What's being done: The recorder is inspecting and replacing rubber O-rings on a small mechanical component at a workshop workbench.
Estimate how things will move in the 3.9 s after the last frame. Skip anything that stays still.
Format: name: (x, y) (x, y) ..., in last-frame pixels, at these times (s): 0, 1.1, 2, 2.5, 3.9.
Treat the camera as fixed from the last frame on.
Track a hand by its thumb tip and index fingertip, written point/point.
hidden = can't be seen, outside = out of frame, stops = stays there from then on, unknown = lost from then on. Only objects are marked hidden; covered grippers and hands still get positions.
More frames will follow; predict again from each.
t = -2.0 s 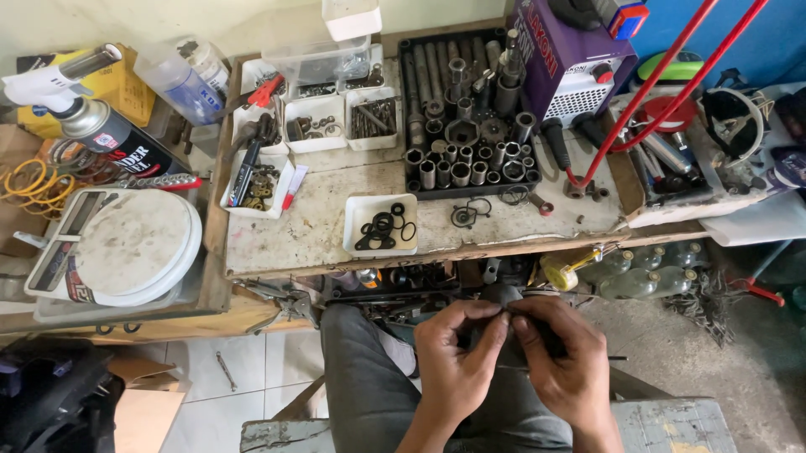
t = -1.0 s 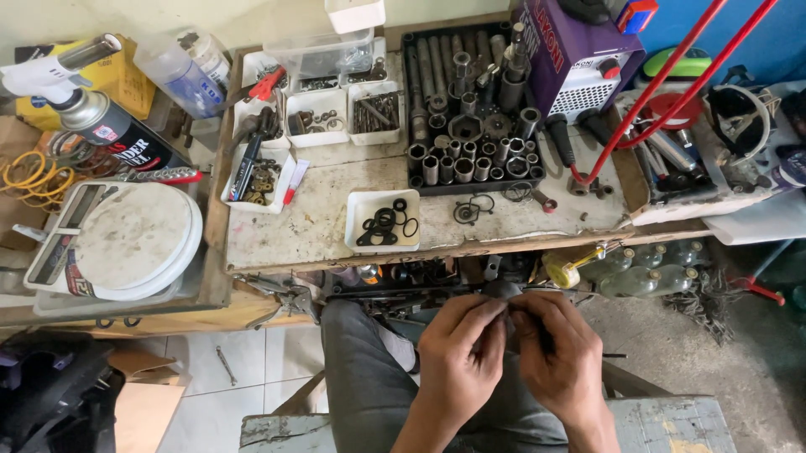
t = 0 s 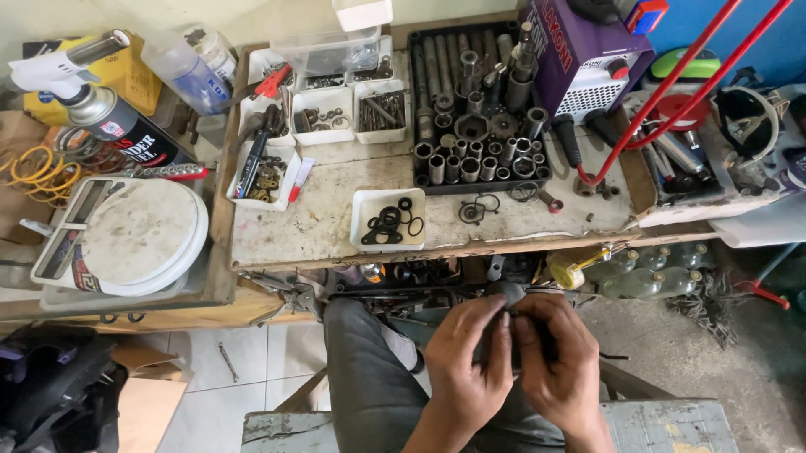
left hand: (504, 321)/(504, 295) (504, 322)/(506, 307) (512, 323)/(511, 312) (505, 319)/(499, 294) (499, 327)/(506, 313)
right hand: (523, 325)/(516, 310) (526, 322)/(520, 305) (525, 316)/(518, 306) (530, 305)/(516, 296) (521, 314)/(519, 298)

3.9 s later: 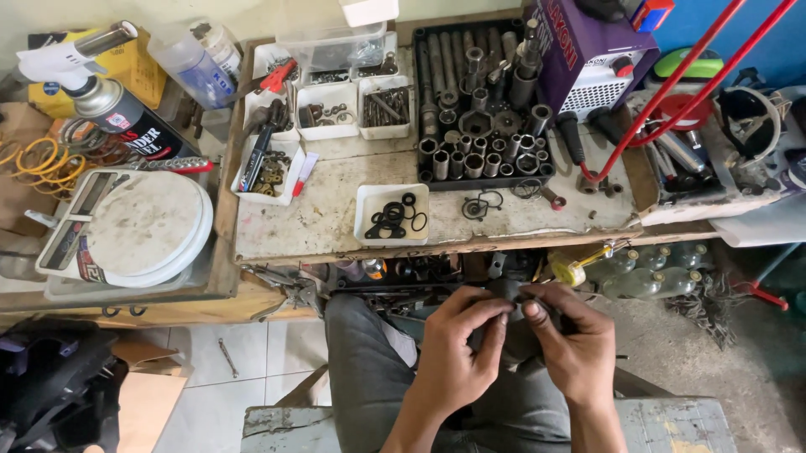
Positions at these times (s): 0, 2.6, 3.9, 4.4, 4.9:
thin black metal pick tool: (621, 356) (624, 353) (631, 353) (639, 355) (649, 352)
small black rubber seal ring: (518, 302) (513, 321) (515, 309) (523, 308) (534, 308)
left hand: (502, 322)/(509, 308) (473, 413)/(439, 336) (491, 294)/(491, 282) (463, 228)/(466, 210) (485, 215)/(491, 205)
right hand: (523, 310)/(521, 294) (518, 329)/(513, 316) (522, 322)/(521, 307) (529, 320)/(524, 306) (540, 320)/(536, 308)

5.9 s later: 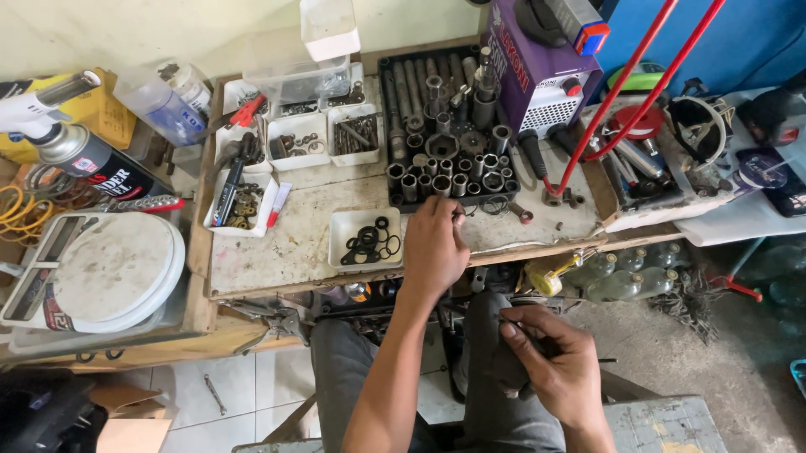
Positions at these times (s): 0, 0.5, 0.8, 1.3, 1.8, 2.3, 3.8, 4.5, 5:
thin black O-ring: (466, 209) (467, 212) (483, 244) (506, 305) (510, 318) (510, 320) (489, 314) (495, 320) (493, 324)
left hand: (454, 229)/(458, 216) (456, 218)/(460, 206) (471, 251)/(479, 238) (496, 316)/(501, 311) (502, 329)/(504, 311) (503, 334)/(504, 328) (479, 326)/(480, 314) (489, 333)/(488, 324) (487, 332)/(487, 324)
right hand: (506, 331)/(501, 319) (506, 330)/(503, 317) (529, 323)/(529, 306) (518, 327)/(521, 304) (523, 327)/(516, 312) (528, 330)/(518, 315) (506, 326)/(503, 312) (502, 329)/(500, 315) (500, 338)/(492, 318)

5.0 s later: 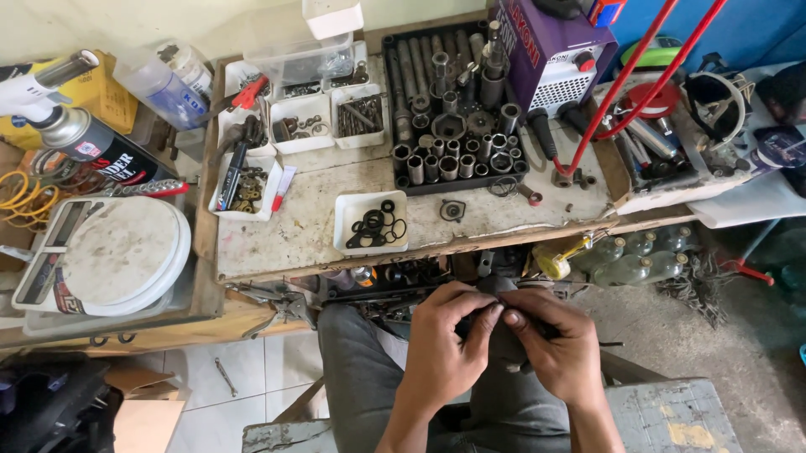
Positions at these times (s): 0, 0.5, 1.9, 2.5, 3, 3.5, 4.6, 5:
thin black O-ring: (502, 306) (495, 304) (496, 299) (500, 305) (503, 309) (504, 311) (507, 307) (487, 293)
left hand: (496, 314)/(496, 306) (488, 314)/(490, 307) (480, 310)/(483, 302) (495, 322)/(498, 312) (499, 323)/(501, 315) (497, 326)/(499, 318) (500, 319)/(501, 314) (481, 343)/(482, 332)
right hand: (509, 320)/(501, 300) (504, 321)/(500, 305) (516, 316)/(513, 301) (510, 317)/(505, 303) (515, 317)/(511, 308) (512, 315)/(508, 313) (519, 310)/(514, 303) (525, 333)/(519, 323)

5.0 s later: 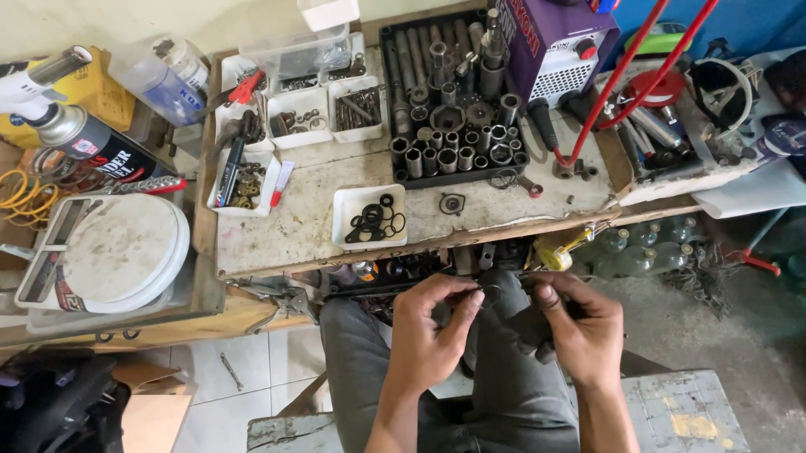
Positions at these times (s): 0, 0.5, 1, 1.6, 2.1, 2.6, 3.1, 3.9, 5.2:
thin black O-ring: (490, 291) (491, 293) (495, 305) (499, 303) (487, 295) (500, 297) (499, 299) (496, 300) (506, 301)
left hand: (484, 341)/(485, 330) (470, 343)/(472, 326) (491, 318)/(491, 303) (490, 318)/(493, 307) (483, 309)/(483, 298) (494, 312)/(494, 294) (491, 308)/(495, 295) (488, 307)/(489, 295) (502, 313)/(503, 300)
right hand: (529, 330)/(523, 320) (522, 341)/(514, 328) (514, 319)/(502, 300) (509, 307)/(500, 301) (531, 302)/(528, 289) (502, 311)/(497, 287) (503, 309)/(494, 304) (521, 304)/(512, 290) (515, 309)/(508, 305)

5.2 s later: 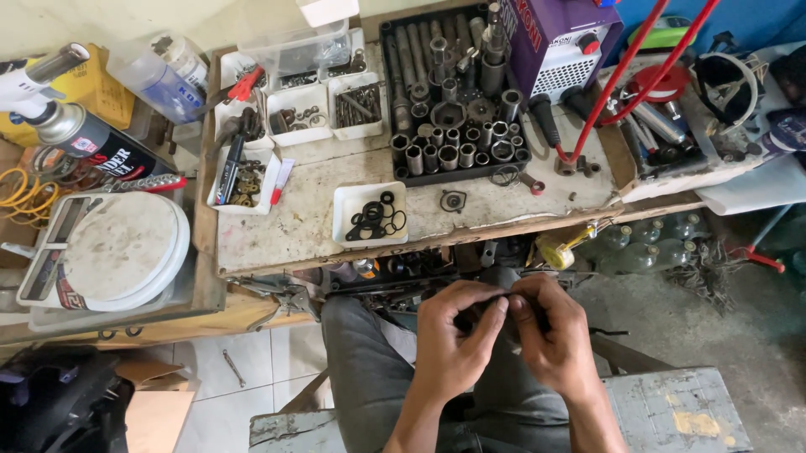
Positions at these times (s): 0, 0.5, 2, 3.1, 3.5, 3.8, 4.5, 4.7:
thin black O-ring: (508, 296) (509, 296) (486, 287) (500, 289) (488, 285) (479, 286) (494, 293) (487, 286)
left hand: (504, 308)/(504, 295) (504, 307)/(504, 296) (484, 294)/(481, 284) (498, 301)/(501, 279) (484, 293)/(486, 277) (477, 298)/(487, 278) (490, 300)/(493, 291) (483, 293)/(486, 285)
right hand: (517, 304)/(510, 301) (516, 304)/(512, 301) (509, 307)/(506, 298) (509, 310)/(505, 287) (500, 311)/(499, 295) (506, 310)/(505, 297) (497, 313)/(490, 302) (498, 316)/(491, 303)

